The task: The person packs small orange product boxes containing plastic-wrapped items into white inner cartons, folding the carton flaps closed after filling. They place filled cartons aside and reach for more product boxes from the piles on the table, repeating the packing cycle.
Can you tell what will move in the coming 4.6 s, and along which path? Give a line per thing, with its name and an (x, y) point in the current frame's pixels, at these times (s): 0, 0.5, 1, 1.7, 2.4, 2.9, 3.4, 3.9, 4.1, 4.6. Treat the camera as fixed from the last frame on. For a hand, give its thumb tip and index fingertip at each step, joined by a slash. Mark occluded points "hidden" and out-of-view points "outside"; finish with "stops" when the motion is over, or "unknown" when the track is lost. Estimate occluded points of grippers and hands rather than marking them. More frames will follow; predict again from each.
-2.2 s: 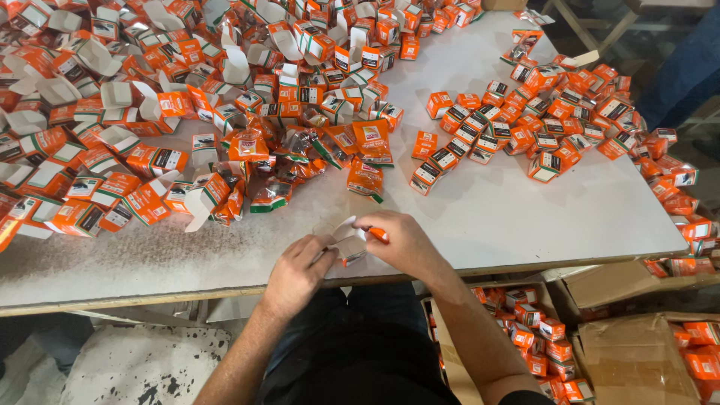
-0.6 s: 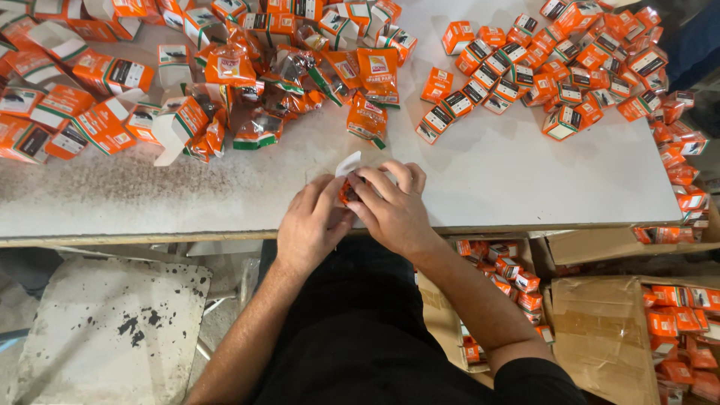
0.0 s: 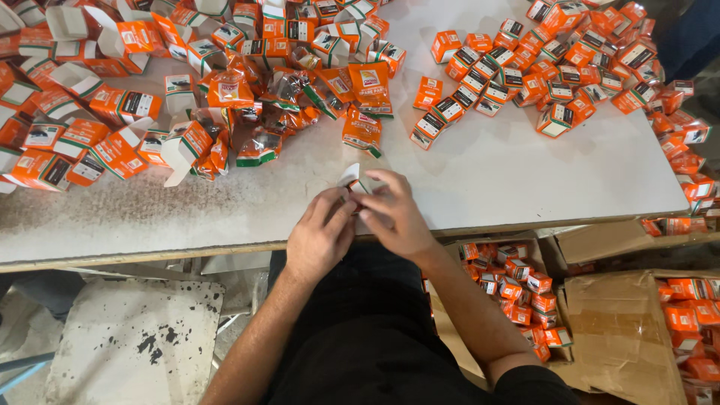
small orange carton: (356, 189) (357, 206) (353, 209) (420, 147) stops
small orange carton: (187, 147) (187, 147) (187, 147) (187, 147) (338, 213) (345, 207) (338, 200) (337, 207) (342, 209) (345, 206)
orange plastic packet: (361, 129) (361, 129) (361, 129) (356, 127) (369, 170) (377, 200) (378, 202) (347, 214) stops
left hand: (351, 220)/(353, 201) (360, 225)/(339, 200) (358, 226)/(338, 199) (172, 162)/(191, 131) (328, 209)/(331, 192) (339, 204)/(325, 207) (346, 221)/(331, 190) (347, 228)/(340, 184) (350, 229)/(341, 184) (351, 228)/(336, 201)
right hand: (365, 213)/(355, 195) (367, 214)/(386, 174) (359, 215)/(355, 199) (365, 152)/(367, 124) (384, 196)/(375, 188) (362, 195)/(367, 178) (375, 218)/(382, 193) (352, 220)/(342, 197) (354, 210)/(346, 197) (353, 220)/(350, 197)

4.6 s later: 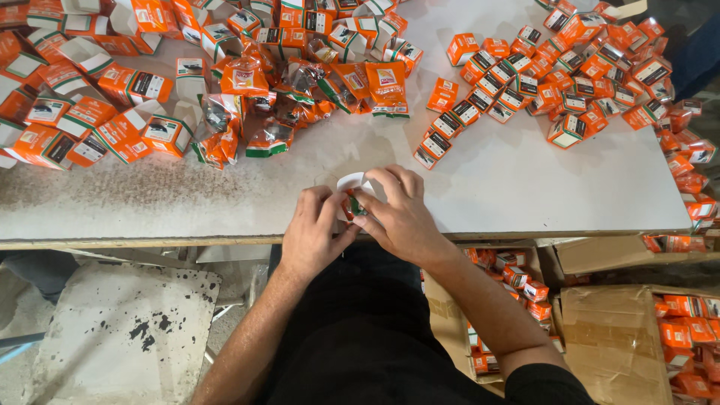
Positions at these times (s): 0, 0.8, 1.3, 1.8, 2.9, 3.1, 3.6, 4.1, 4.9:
small orange carton: (353, 204) (359, 207) (354, 212) (349, 207) (358, 216) (356, 215) (451, 94) stops
orange plastic packet: (387, 88) (387, 88) (387, 88) (387, 88) (387, 88) (387, 88) (387, 88) (390, 158) (438, 180)
left hand: (355, 226)/(343, 197) (347, 234)/(359, 214) (344, 223)/(348, 209) (345, 209)/(336, 183) (347, 227)/(348, 219) (345, 237)/(346, 224) (307, 234)/(310, 208) (333, 161)/(341, 138) (374, 179)/(406, 144)
right hand: (358, 218)/(357, 195) (360, 229)/(358, 201) (350, 236)/(350, 206) (354, 231)/(350, 200) (357, 225)/(355, 211) (357, 236)/(357, 217) (426, 107)/(435, 78) (374, 163)/(383, 145) (402, 181)/(414, 161)

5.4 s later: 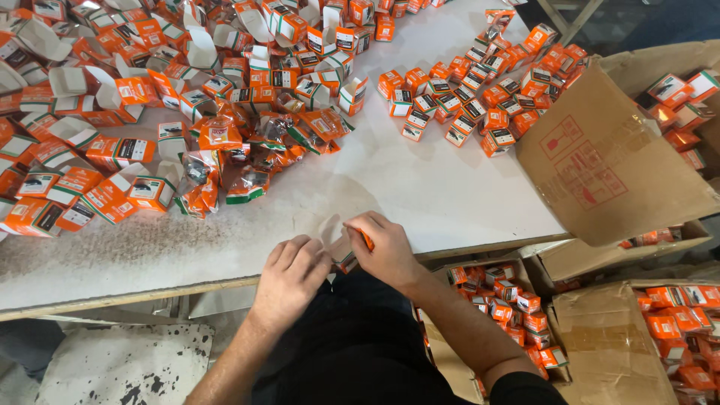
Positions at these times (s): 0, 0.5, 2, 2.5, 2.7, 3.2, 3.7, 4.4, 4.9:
small orange carton: (340, 247) (337, 242) (333, 231) (335, 230) (336, 228) (339, 229) (339, 239) (382, 202) (451, 135)
orange plastic packet: (366, 240) hidden (335, 233) (334, 233) (337, 229) hidden hidden hidden hidden
small orange carton: (352, 97) (352, 97) (352, 97) (352, 97) (352, 97) (352, 97) (352, 97) (352, 97) (325, 212)
left hand: (319, 276)/(327, 257) (316, 275)/(326, 250) (340, 257)/(328, 222) (338, 259)/(325, 231) (335, 257)/(332, 230) (334, 253)/(333, 232) (336, 256)/(323, 239) (339, 263)/(328, 234) (329, 250)/(299, 213)
right hand: (350, 233)/(347, 225) (354, 234)/(352, 228) (347, 245)/(337, 235) (342, 237)/(341, 228) (339, 231)/(340, 225) (350, 253)/(343, 230) (343, 255)/(338, 233) (384, 213)/(382, 198) (336, 226)/(322, 208)

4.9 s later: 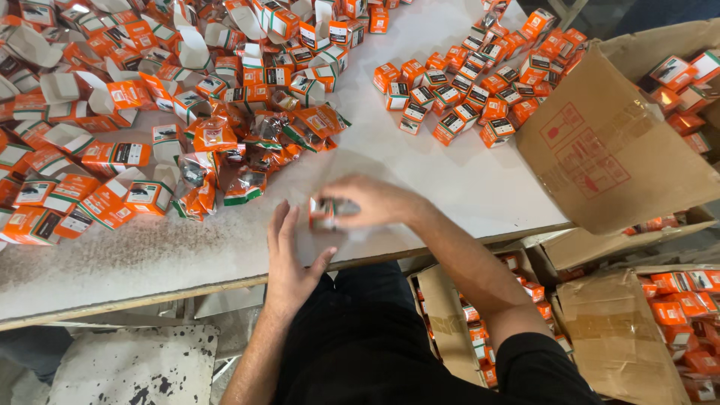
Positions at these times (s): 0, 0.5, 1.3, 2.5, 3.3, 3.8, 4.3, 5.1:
small orange carton: (323, 210) (314, 230) (327, 231) (315, 232) (326, 234) (330, 232) (327, 225) (333, 238)
orange plastic packet: (319, 121) (324, 126) (379, 227) (365, 227) (326, 241) (329, 235) hidden hidden
left hand: (330, 248)/(298, 211) (319, 248)/(292, 218) (334, 247)/(315, 219) (328, 253)/(313, 217) (339, 257)/(327, 221) (336, 254)/(321, 223) (330, 250)/(326, 231) (337, 256)/(313, 228)
right hand: (337, 223)/(322, 205) (314, 131)/(323, 122) (378, 227)/(361, 212) (363, 247)/(358, 217) (344, 248)/(331, 237) (335, 251)/(333, 227) (338, 248)/(332, 222) (340, 243)/(333, 229)

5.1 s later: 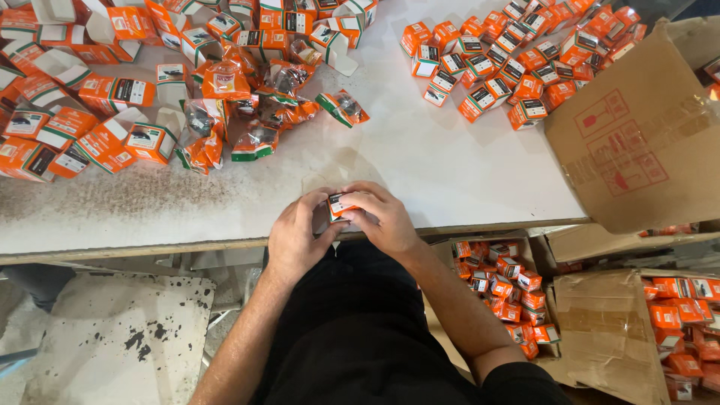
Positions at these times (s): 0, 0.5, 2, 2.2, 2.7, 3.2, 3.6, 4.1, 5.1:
small orange carton: (342, 207) (356, 191) (434, 110) stops
small orange carton: (150, 142) (150, 142) (349, 218) (350, 216) (350, 200) (343, 197) (339, 203) (349, 205) (351, 198)
orange plastic packet: (343, 108) (343, 108) hidden hidden hidden (390, 196) (344, 203) (350, 205) hidden
left hand: (342, 226)/(321, 195) (337, 229)/(339, 211) (327, 229)/(336, 213) (335, 235)/(333, 220) (358, 226)/(344, 190) (341, 220)/(341, 170) (343, 225)/(344, 171) (348, 223)/(346, 183) (347, 219)/(344, 202)
right hand: (347, 213)/(342, 197) (365, 209)/(359, 197) (363, 202)/(362, 193) (362, 196)/(362, 187) (363, 184)/(362, 172) (377, 211)/(398, 174) (351, 218)/(341, 196) (353, 193)/(353, 188) (359, 204)/(352, 190)

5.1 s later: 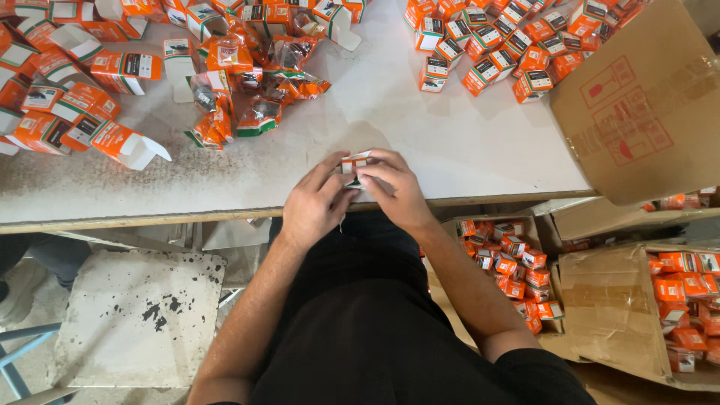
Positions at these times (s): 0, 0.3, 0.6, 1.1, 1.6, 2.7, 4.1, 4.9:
small orange carton: (356, 171) (354, 178) (352, 176) (353, 176) (356, 176) (448, 73) stops
small orange carton: (120, 144) (120, 144) (120, 144) (120, 144) (120, 144) (306, 173) (344, 178) (345, 174)
orange plastic packet: (259, 117) (259, 117) (259, 117) (259, 117) (259, 117) (379, 173) hidden (391, 170)
left hand: (352, 194)/(349, 176) (351, 194)/(339, 176) (352, 195)/(338, 172) (354, 195)/(346, 177) (348, 197)/(349, 183) (305, 179)/(282, 144) (343, 202)/(326, 190) (349, 187)/(345, 150)
right hand: (363, 179)/(357, 165) (362, 189)/(353, 170) (360, 184)/(356, 169) (361, 180)/(359, 169) (366, 193)/(357, 175) (378, 164)/(367, 156) (355, 159)/(354, 151) (391, 175)/(399, 146)

